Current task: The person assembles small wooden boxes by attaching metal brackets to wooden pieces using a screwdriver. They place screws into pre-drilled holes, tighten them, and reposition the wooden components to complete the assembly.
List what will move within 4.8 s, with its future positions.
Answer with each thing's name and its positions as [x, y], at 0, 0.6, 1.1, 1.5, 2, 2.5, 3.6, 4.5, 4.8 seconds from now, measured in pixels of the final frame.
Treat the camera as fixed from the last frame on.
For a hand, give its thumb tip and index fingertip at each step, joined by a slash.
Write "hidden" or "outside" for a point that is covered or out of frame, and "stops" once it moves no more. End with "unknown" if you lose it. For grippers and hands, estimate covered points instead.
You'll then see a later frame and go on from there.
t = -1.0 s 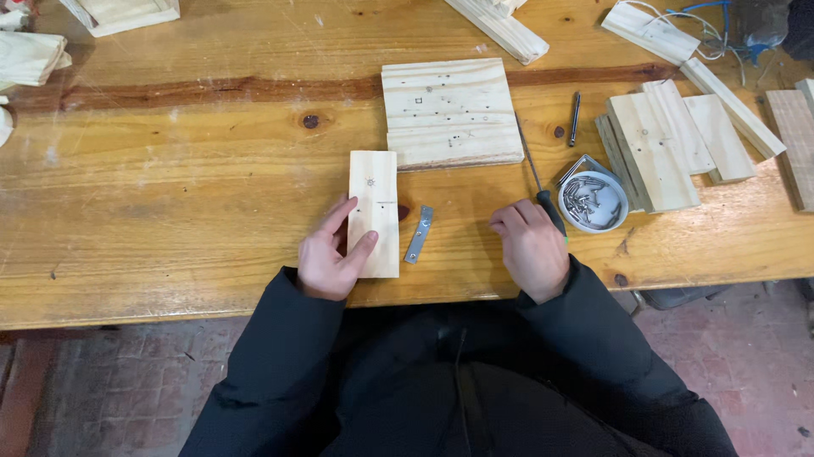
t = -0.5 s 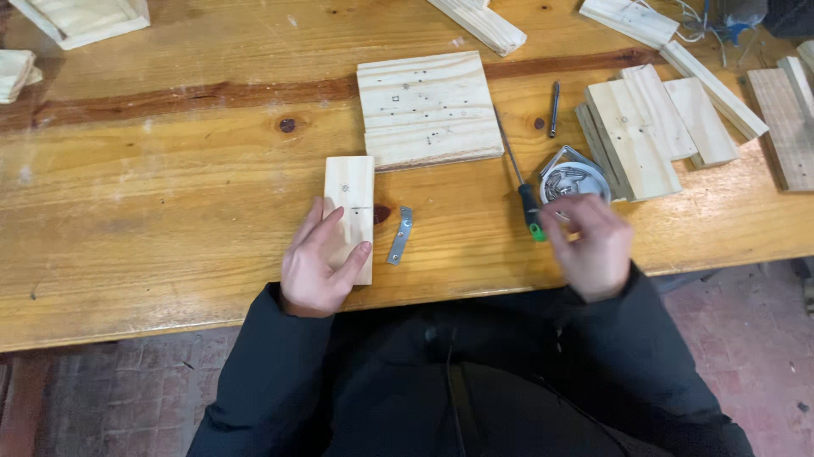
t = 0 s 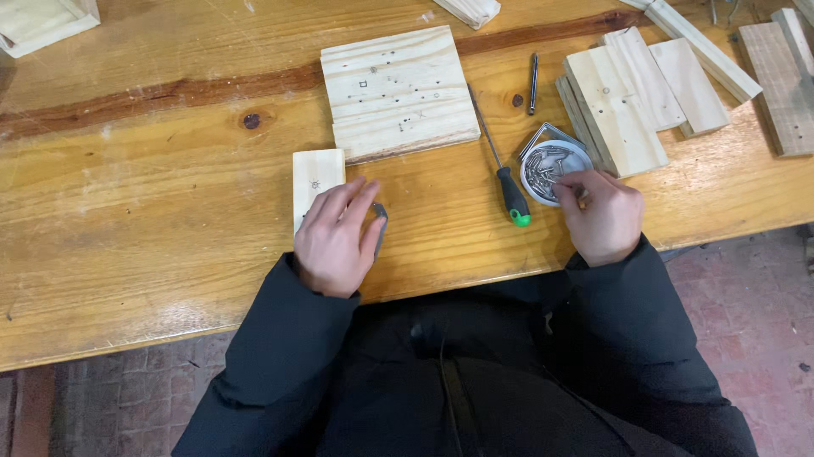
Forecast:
small drilled wooden plank: [318, 203] [318, 203] [318, 203] [318, 203] [318, 203] [318, 203] [314, 223] [581, 101] [627, 96]
metal L-bracket: [380, 221] [479, 211] [560, 161] [548, 116] [545, 123] [545, 127] [514, 143] hidden hidden
left hand: [380, 216]/[377, 187] [445, 217]/[448, 209] [526, 178]/[527, 168] [526, 145]/[524, 135] [521, 150]/[521, 150] [527, 160]/[524, 151] [336, 237]/[292, 195] [585, 149]/[566, 109] [616, 114]/[583, 89]
right hand: [560, 187]/[562, 185] [515, 232]/[516, 210] [587, 188]/[582, 178] [583, 129]/[581, 121] [577, 132]/[577, 131] [572, 138]/[576, 141] [354, 260]/[347, 219] [595, 163]/[607, 135] [666, 129]/[666, 122]

